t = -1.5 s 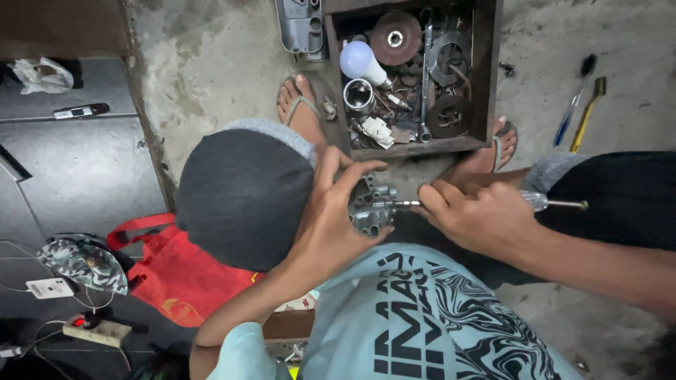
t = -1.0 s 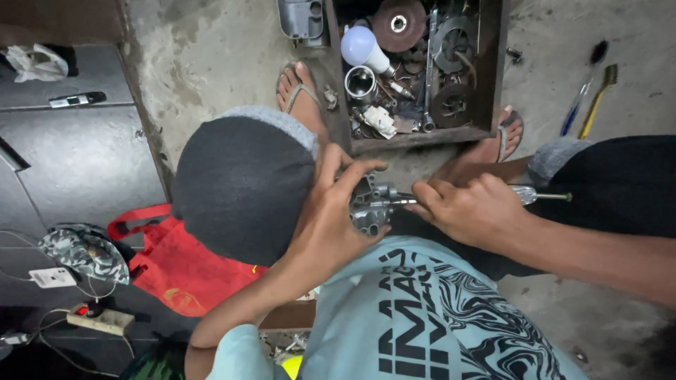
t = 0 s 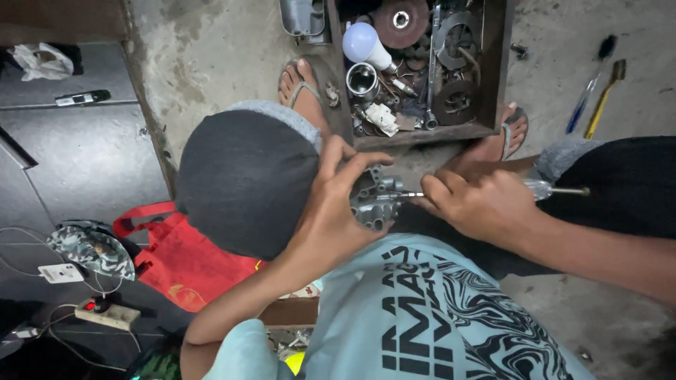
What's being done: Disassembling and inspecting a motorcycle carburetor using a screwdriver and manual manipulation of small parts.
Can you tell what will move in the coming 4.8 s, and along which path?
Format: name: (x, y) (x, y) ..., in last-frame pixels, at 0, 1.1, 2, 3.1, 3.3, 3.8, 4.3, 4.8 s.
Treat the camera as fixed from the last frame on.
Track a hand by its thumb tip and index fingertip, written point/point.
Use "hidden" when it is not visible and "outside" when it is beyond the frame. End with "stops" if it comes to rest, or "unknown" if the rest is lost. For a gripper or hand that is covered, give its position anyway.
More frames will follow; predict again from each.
grey metal carburetor body: (375, 198) (383, 201) (266, 339) (208, 364) (206, 365) (204, 362) (202, 354) (255, 309)
yellow-handled screwdriver: (452, 194) (468, 191) (410, 177) (322, 193) (320, 196) (323, 188) (328, 187) (418, 149)
left hand: (385, 217)/(390, 159) (397, 229)/(396, 162) (310, 371)/(253, 296) (254, 370)/(167, 334) (252, 372)/(166, 335) (247, 372)/(166, 329) (249, 364)/(169, 316) (315, 323)/(222, 251)
right hand: (423, 194)/(440, 178) (445, 188)/(457, 173) (410, 196)/(395, 175) (334, 203)/(306, 197) (331, 207)/(300, 198) (336, 200)/(310, 195) (344, 198)/(306, 189) (422, 163)/(418, 157)

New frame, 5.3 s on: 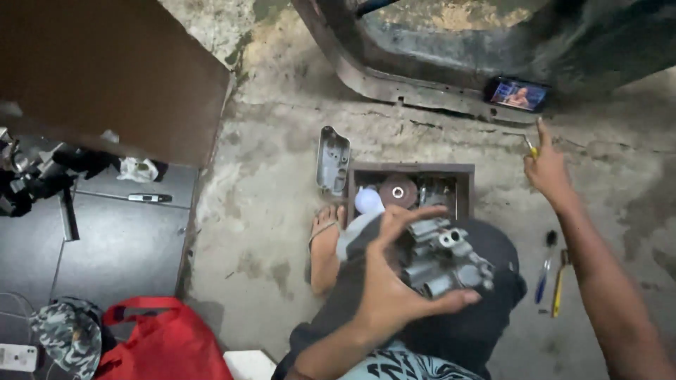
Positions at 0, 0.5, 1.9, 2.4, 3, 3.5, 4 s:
grey metal carburetor body: (444, 260) (471, 247) (498, 233) (505, 226) (501, 226) stops
yellow-handled screwdriver: (533, 152) (505, 133) (489, 143) (490, 144) (486, 145) (486, 145) (475, 152)
left hand: (471, 296)/(442, 212) (463, 229)/(471, 213) (485, 213)/(493, 218) (490, 207)/(497, 219) (494, 209)/(497, 214) (484, 204)/(493, 217) (478, 203)/(497, 220)
right hand: (533, 160)/(542, 121) (506, 138)/(533, 108) (488, 146)/(515, 120) (487, 146)/(515, 120) (485, 148)/(510, 122) (485, 149)/(509, 119) (471, 151)/(496, 129)

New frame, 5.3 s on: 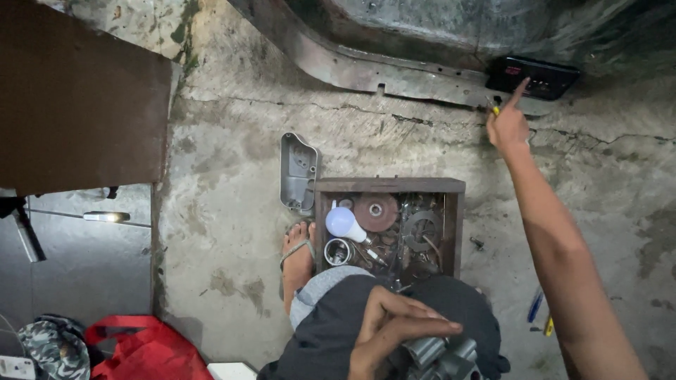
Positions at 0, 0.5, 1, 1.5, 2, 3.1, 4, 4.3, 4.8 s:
grey metal carburetor body: (441, 359) (387, 368) (307, 343) (316, 363) (324, 352) (346, 345) (389, 271) (415, 253) (419, 249)
yellow-handled screwdriver: (496, 112) (486, 153) (480, 193) outside (442, 360) (458, 362) (473, 299) (473, 256) (451, 275)
left hand: (419, 325)/(445, 335) outside/(397, 308) outside/(296, 292) outside/(300, 320) outside/(320, 313) (377, 372)/(345, 307) (410, 289)/(394, 250) (422, 273)/(420, 237) (418, 273)/(425, 235)
right hand: (495, 111)/(532, 81) (478, 156)/(504, 137) (477, 210)/(468, 178) outside/(453, 374) outside/(438, 359) outside/(462, 361) (473, 295)/(460, 286) (464, 260)/(459, 262) (436, 287)/(432, 301)

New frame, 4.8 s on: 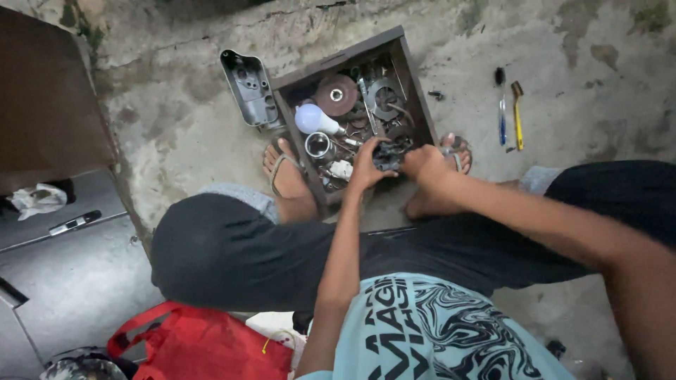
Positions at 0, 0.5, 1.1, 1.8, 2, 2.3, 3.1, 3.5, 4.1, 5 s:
grey metal carburetor body: (390, 154) (393, 165) (393, 169) (390, 166) (391, 166) (391, 168) (383, 184) (384, 182) stops
yellow-handled screwdriver: (425, 157) (423, 182) (407, 202) (409, 203) (408, 202) (407, 204) (407, 212) (404, 207) (415, 199) (411, 202)
left hand: (398, 176)/(390, 139) (397, 146)/(394, 147) (414, 148)/(406, 157) (407, 148)/(396, 162) (407, 147)/(394, 163) (409, 150)/(401, 162) (403, 166)/(398, 165) (401, 168)/(397, 162) (409, 170)/(406, 163) (407, 169)/(403, 163)
right hand: (417, 174)/(419, 188) (419, 192)/(422, 191) (411, 219)/(417, 197) (410, 213)/(411, 199) (410, 214)/(407, 199) (409, 215)/(407, 200) (414, 222)/(408, 203) (407, 216)/(404, 200) (413, 206)/(412, 187) (412, 213)/(406, 189)

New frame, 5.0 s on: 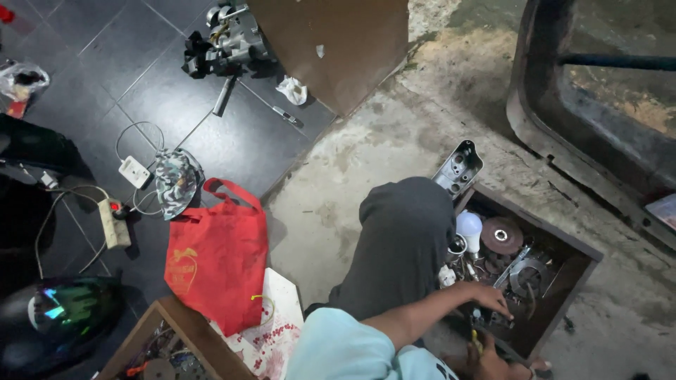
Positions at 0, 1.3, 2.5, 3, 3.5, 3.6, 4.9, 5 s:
grey metal carburetor body: (481, 311) (503, 322) (502, 320) (503, 320) (498, 318) (496, 317) (495, 318) (489, 317)
yellow-handled screwdriver: (477, 344) (493, 342) (484, 340) (488, 339) (485, 338) (485, 339) (482, 338) (480, 335)
left hand: (512, 321)/(506, 314) (539, 330)/(526, 326) (542, 328)/(525, 325) (543, 325)/(525, 326) (536, 326)/(518, 323) (534, 326)/(517, 322) (535, 324)/(518, 322) (529, 325)/(514, 321)
right hand: (468, 352)/(485, 331) (487, 354)/(500, 348) (479, 353)/(483, 353) (483, 344)/(483, 353) (483, 340)/(478, 352) (482, 340)/(477, 351) (481, 335)/(470, 344) (481, 334)/(470, 344)

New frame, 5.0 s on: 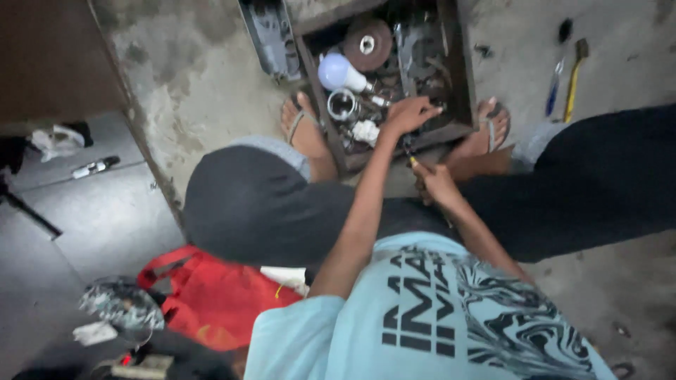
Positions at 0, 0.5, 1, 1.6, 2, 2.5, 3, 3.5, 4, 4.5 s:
yellow-handled screwdriver: (414, 165) (417, 158) (420, 159) (420, 159) (419, 161) (414, 160) (432, 146) stops
right hand: (414, 164)/(415, 179) (416, 163)/(423, 164) (418, 165)/(424, 162) (412, 161)/(424, 168) (419, 162)/(421, 161) (409, 162)/(411, 160) (428, 153)/(434, 147) (426, 151)/(431, 134) (423, 158)/(429, 148) (426, 156)/(431, 147)

